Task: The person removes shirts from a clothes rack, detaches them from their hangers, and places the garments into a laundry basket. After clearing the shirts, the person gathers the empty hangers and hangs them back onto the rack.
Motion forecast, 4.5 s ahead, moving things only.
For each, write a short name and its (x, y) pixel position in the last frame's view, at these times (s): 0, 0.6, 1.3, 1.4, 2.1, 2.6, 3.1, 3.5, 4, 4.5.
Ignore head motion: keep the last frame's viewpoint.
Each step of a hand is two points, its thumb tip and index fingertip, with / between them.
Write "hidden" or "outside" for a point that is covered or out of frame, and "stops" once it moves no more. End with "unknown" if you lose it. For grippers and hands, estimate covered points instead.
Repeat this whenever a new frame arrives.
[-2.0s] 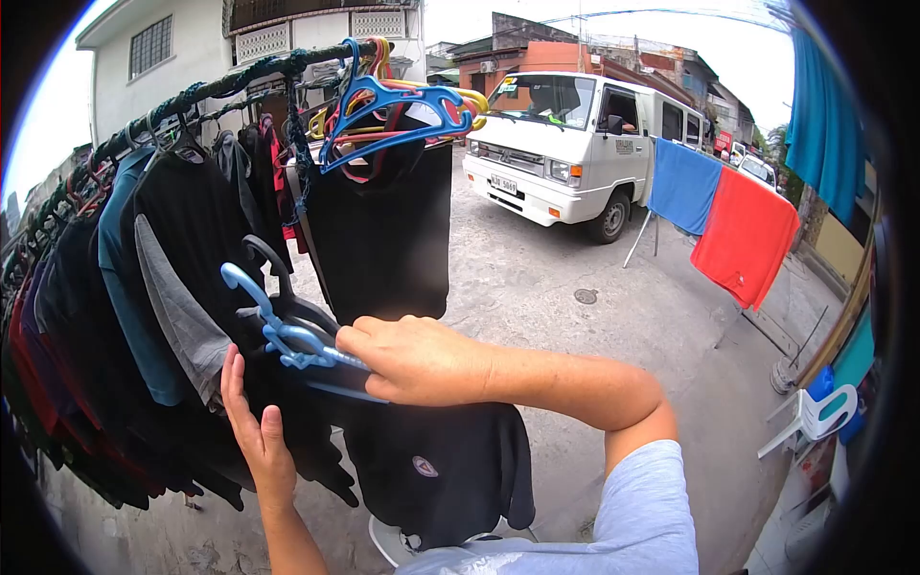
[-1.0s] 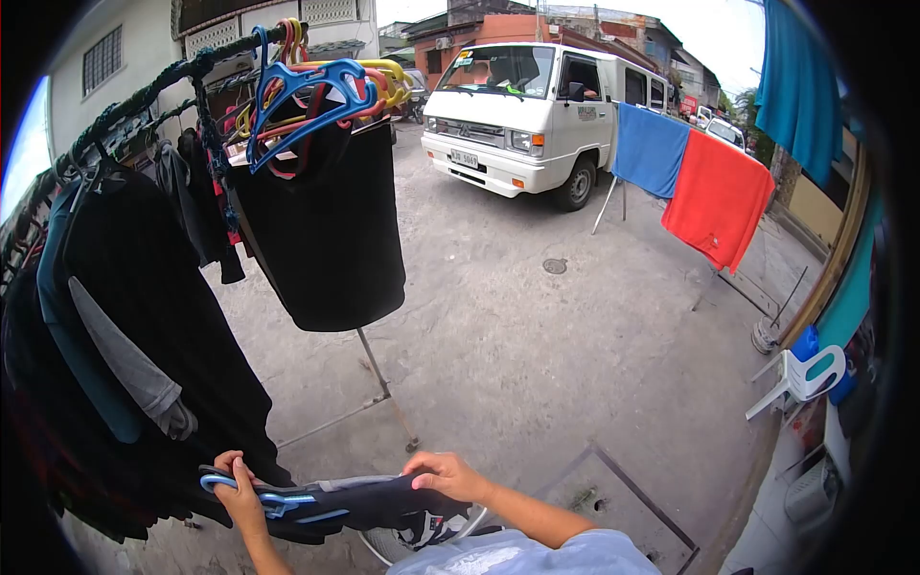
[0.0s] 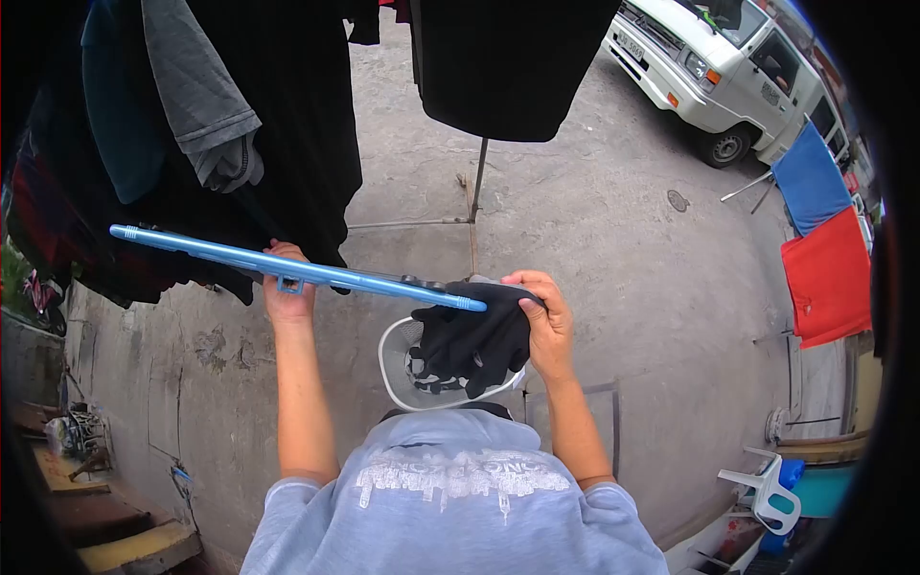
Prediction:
bunch of black shirts with small oval logo: (477, 333) (462, 320) (432, 373) stops
bunch of light blue and black hangers: (295, 269) (285, 329) (452, 299) (469, 301) hidden hidden hidden hidden hidden hidden
bunch of black shirts with grey sleeves and yellow logo: (273, 115) (273, 115) (273, 115) (273, 115) (273, 115) (273, 115) (265, 61) (275, 40) (427, 306) (433, 353)
pair of white and black hangers: hidden hidden hidden hidden hidden hidden hidden hidden (296, 168) (407, 301)
left hand: (268, 252)/(269, 250) (224, 301)/(227, 295) (372, 258)/(379, 268) (385, 259)/(392, 266) (398, 338)/(408, 319) (367, 350)/(378, 333) (322, 380)/(331, 362) (291, 387)/(290, 363) (246, 284)/(207, 201) (356, 242)/(363, 246)
right hand: (516, 301)/(514, 293) (503, 259)/(488, 271) (444, 313)/(413, 281) (458, 312)/(424, 284) unknown

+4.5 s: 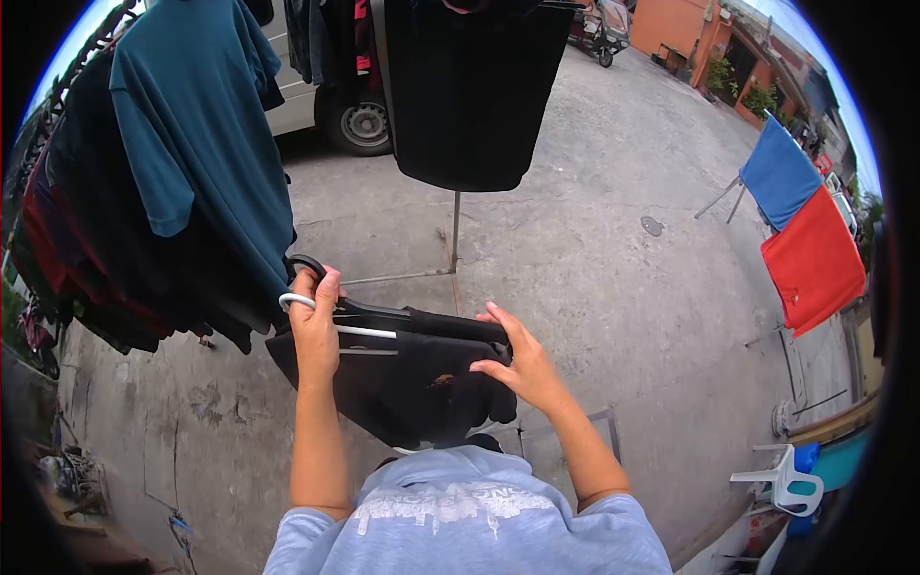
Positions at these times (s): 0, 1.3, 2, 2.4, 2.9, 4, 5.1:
bunch of black shirts with grey sleeves and yellow logo: (410, 381) (399, 389) (448, 390) (471, 365) (432, 395) stops
pair of white and black hangers: (374, 319) (363, 336) (278, 394) (279, 396) (326, 361) outside outside
left hand: (331, 272)/(337, 276) (300, 311)/(308, 316) (250, 332)/(256, 335) (239, 331)/(250, 339) (322, 316)/(327, 321) (288, 348)/(294, 333) (290, 381)/(299, 367)
right hand: (476, 361)/(482, 315) (459, 357)/(458, 348) (452, 353)/(451, 344) (476, 309)/(478, 306) (380, 358)/(376, 317) outside outside

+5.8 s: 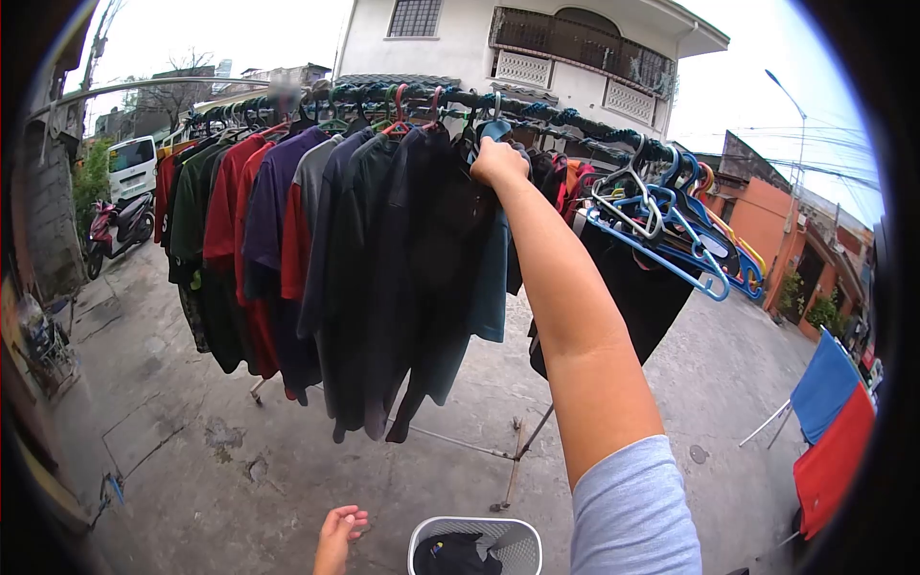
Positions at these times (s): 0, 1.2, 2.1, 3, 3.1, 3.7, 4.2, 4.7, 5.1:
bunch of teal and black shirts: (467, 273) (478, 542) (463, 573) outside outside outside outside outside (557, 542)
pair of white and black hangers: (483, 132) (584, 517) (550, 541) (385, 523) (386, 529) (395, 530) (457, 574) (364, 543) (353, 550)
left hand: (351, 517)/(357, 508) (553, 515)/(537, 489) (555, 527)/(555, 523) (381, 492)/(384, 492) (389, 488)/(393, 490) (375, 500)/(373, 501) (450, 547)/(451, 550) (347, 495)/(364, 505) (329, 499)/(339, 513)
right hand: (482, 165)/(488, 150) outside/(602, 562) outside outside outside outside outside (630, 561)/(618, 563) (666, 510)/(654, 516)

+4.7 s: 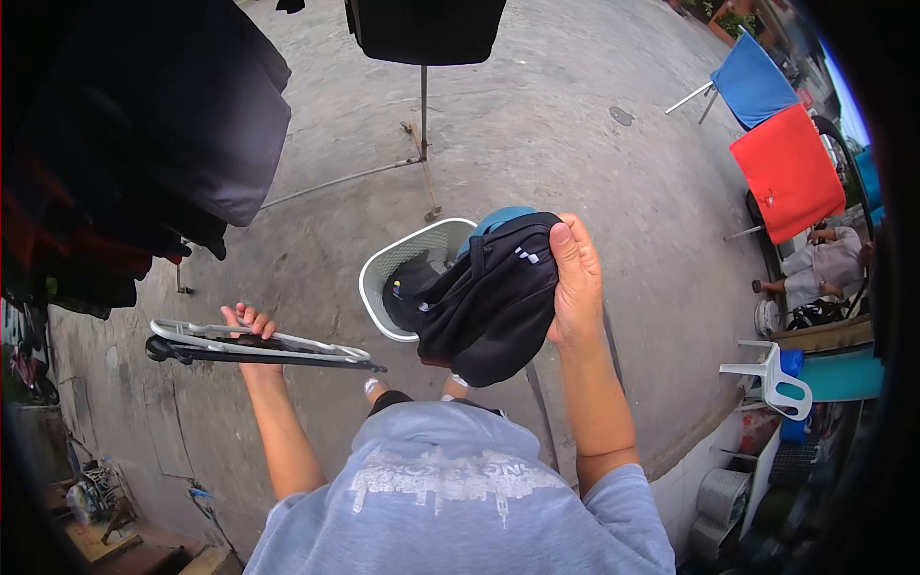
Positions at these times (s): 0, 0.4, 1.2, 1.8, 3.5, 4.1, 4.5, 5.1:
bunch of teal and black shirts: (489, 295) (501, 220) (441, 280) stops
pair of white and black hangers: (262, 346) (261, 362) (353, 335) (441, 338) (475, 317) (513, 335) (513, 331) (518, 320)
left hand: (220, 309)/(238, 305) (211, 328)/(228, 333) (305, 291)/(307, 296) (456, 310)/(448, 311) unknown
right hand: (557, 222)/(539, 230) (576, 127)/(561, 139) (490, 302)/(480, 291) (474, 386)/(481, 368) (484, 373)/(489, 364) (509, 384)/(512, 377) (508, 373)/(510, 364) (515, 360)/(516, 349)

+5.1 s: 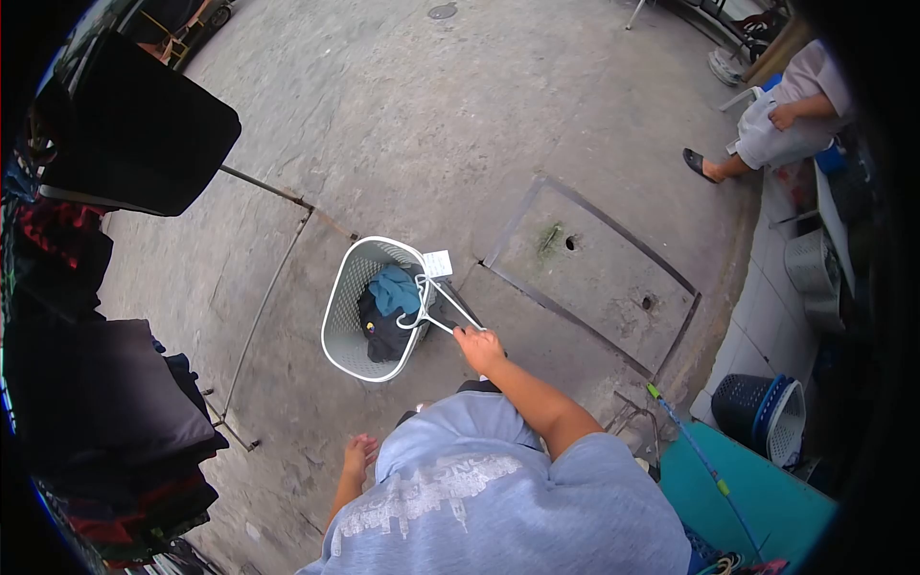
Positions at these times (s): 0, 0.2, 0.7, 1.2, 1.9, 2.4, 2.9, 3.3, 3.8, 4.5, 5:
pair of white and black hangers: (443, 306) (442, 305) (438, 305) (441, 307) (461, 325) (423, 329) hidden (256, 54) (46, 303) (27, 235) (33, 258)
left hand: (365, 436)/(366, 434) (365, 432)/(367, 429) (365, 430)/(367, 426) (368, 430)/(369, 426) (388, 400)/(390, 399) (378, 413)/(380, 412) (367, 408)/(370, 406) (345, 429)/(349, 425) (311, 471)/(314, 467) (287, 461)/(291, 457) (282, 452)/(286, 448)
right hand: (468, 343)/(461, 332) (467, 340)/(460, 330) (466, 340)/(462, 334) (469, 344)/(464, 337) (496, 370)/(491, 357) (472, 340)/(468, 331) unknown

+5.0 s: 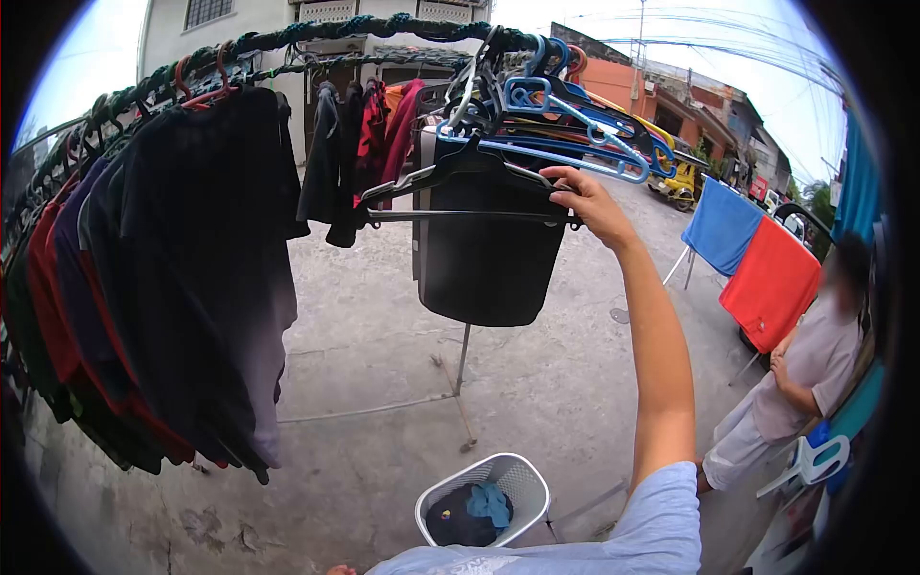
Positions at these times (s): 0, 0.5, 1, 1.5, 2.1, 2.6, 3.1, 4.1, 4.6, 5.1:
pair of white and black hangers: (471, 187) (482, 205) (482, 205) (482, 205) (482, 205) (482, 205) (482, 205) hidden hidden hidden
bunch of dark green and navy shirts with red print: (216, 266) (216, 266) (216, 266) (224, 261) (279, 457) (338, 544) (343, 546) (416, 543) (504, 485) (459, 477)
pair of pink hangers: (206, 89) (206, 89) (206, 89) (214, 88) (201, 302) (322, 497) (312, 490) (261, 482) (298, 509) (355, 501)
left hand: (352, 553)/(351, 552) (288, 542)/(289, 540) (257, 542)/(259, 540) (248, 539)/(249, 533) (165, 422)/(156, 376) (317, 499)/(310, 469) (304, 461)/(309, 466) (277, 429)/(284, 428) (300, 468)/(303, 471) (345, 482)/(337, 493)
right hand: (554, 197)/(543, 177) (562, 203)/(553, 181) (92, 170)/(144, 123) (183, 119)/(214, 100) (240, 391)/(247, 368) (369, 558)/(375, 551) (394, 567)/(419, 551) (453, 533)/(448, 521) (571, 453)/(573, 446) (438, 490)/(447, 474)

